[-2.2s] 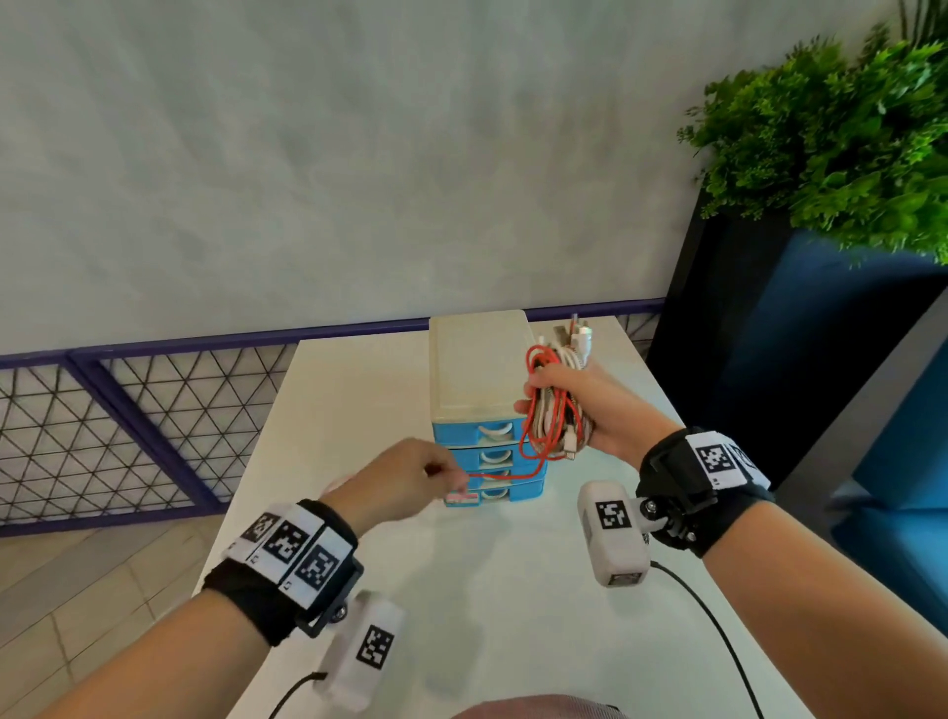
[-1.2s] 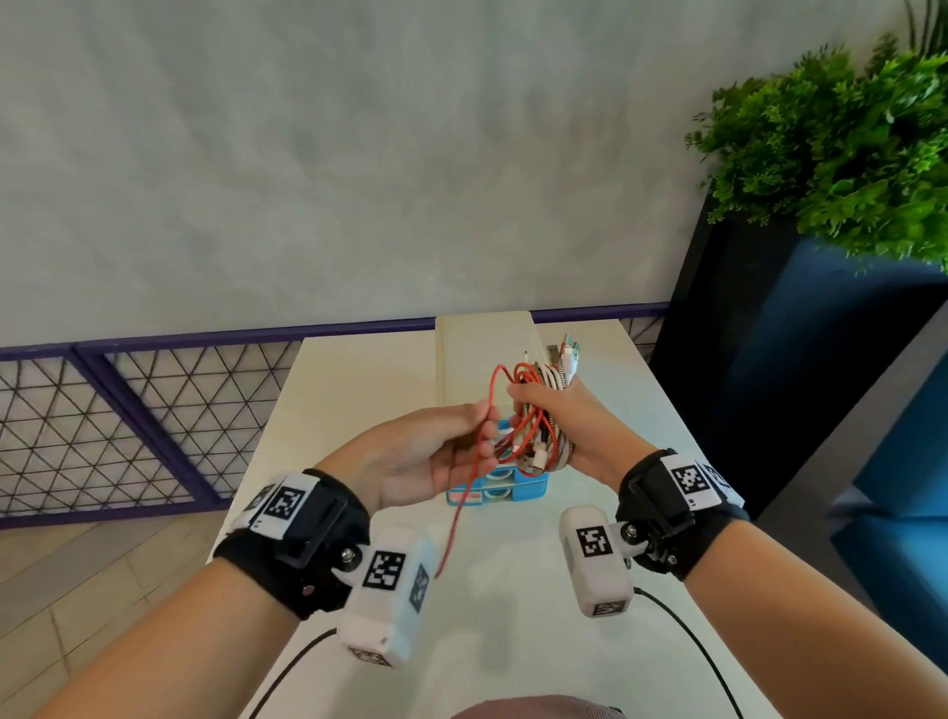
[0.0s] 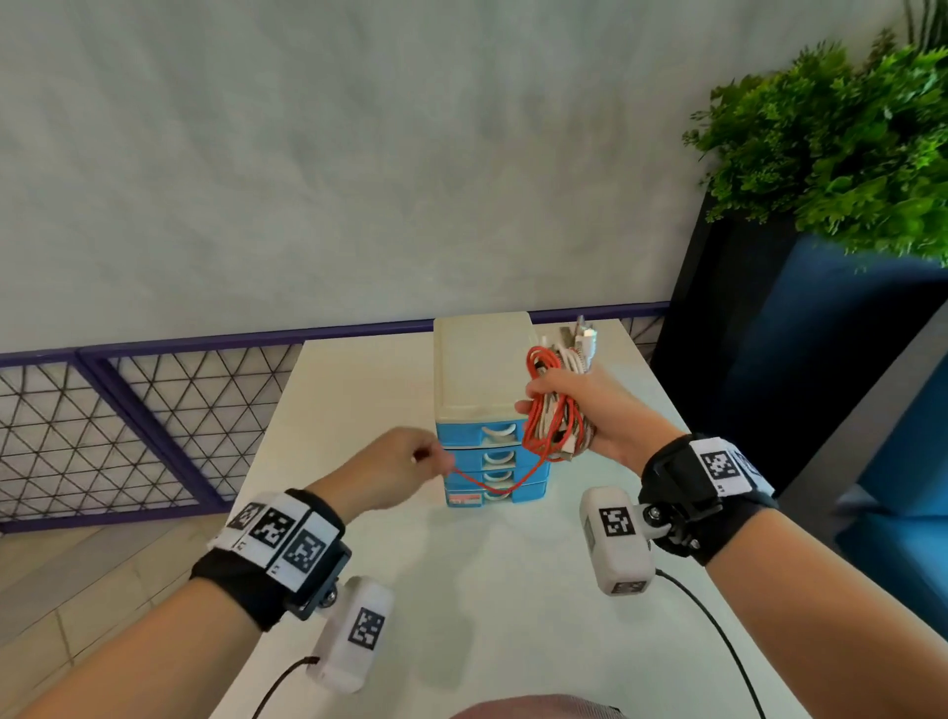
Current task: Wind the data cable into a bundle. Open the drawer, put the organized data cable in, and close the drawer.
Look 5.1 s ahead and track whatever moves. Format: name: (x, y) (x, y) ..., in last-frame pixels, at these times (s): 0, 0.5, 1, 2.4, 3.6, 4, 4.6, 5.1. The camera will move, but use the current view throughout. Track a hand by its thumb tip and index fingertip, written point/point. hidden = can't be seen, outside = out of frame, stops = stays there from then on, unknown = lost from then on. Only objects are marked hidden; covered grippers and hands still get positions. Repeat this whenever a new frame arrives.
bundle of red and white data cables: (557, 400) (519, 435) (517, 422) (509, 507) (488, 468) (489, 455) (516, 468) (523, 440)
blue plastic drawer with white handle: (489, 434) (489, 434) (489, 434) (489, 434) (489, 434) (489, 434) (487, 440) (492, 469)
left hand: (450, 458)/(444, 475) (493, 397)/(478, 408) (497, 398)/(503, 406) (476, 458)/(486, 442) (492, 477)/(491, 452) (443, 407)/(464, 411) (473, 455)/(471, 407) (474, 504)/(471, 414)
right hand: (527, 388)/(532, 374) (487, 421)/(486, 409) (488, 380)/(491, 381) (469, 493)/(459, 499) (509, 477)/(504, 449) (509, 469)/(504, 439) (544, 497)/(536, 479) (565, 445)/(560, 430)

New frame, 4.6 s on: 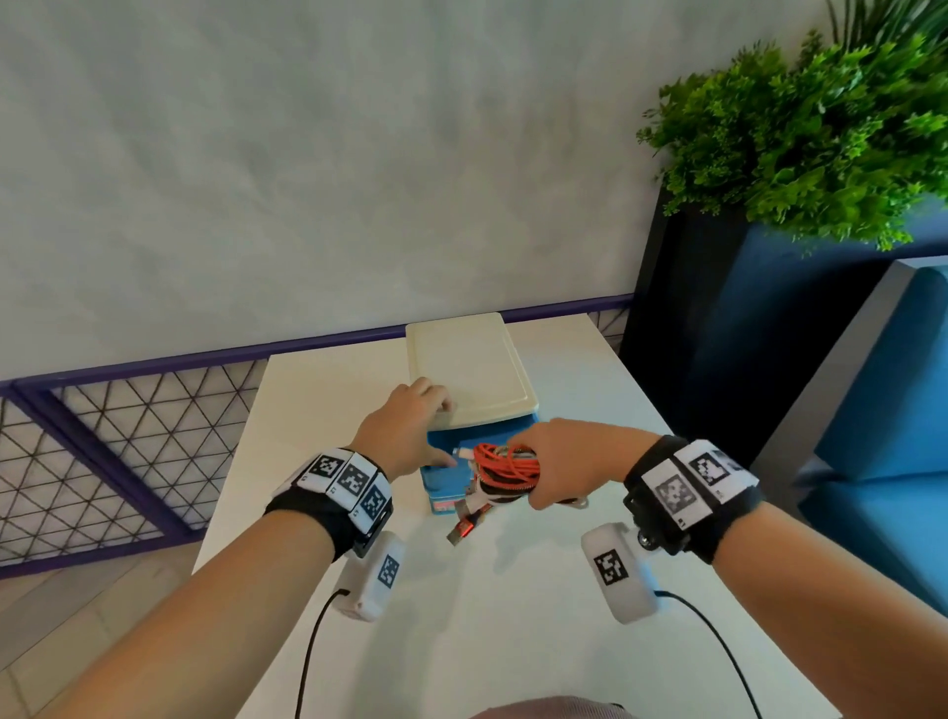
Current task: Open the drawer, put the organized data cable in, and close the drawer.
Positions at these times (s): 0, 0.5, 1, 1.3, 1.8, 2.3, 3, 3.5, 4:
bundle of red and white data cables: (502, 471) (506, 442) (474, 449) (479, 445) (472, 468) (458, 464) (467, 460) (463, 461) (458, 460)
blue plastic drawer with white handle: (480, 451) (488, 481) (453, 475) (453, 475) (453, 475) (453, 475) (470, 454) stops
left hand: (457, 461)/(451, 413) (462, 511)/(451, 420) (481, 473)/(496, 432) (473, 470)/(483, 442) (461, 474)/(479, 444) (470, 520)/(476, 423) (476, 520)/(473, 412) (470, 508)/(479, 422) (466, 501)/(475, 425)
right hand: (532, 498)/(523, 480) (548, 444)/(542, 429) (501, 463)/(513, 439) (452, 472)/(505, 432) (491, 486)/(482, 437) (476, 478)/(472, 436) (487, 479)/(465, 443) (495, 482)/(471, 460) (485, 467)/(468, 441)

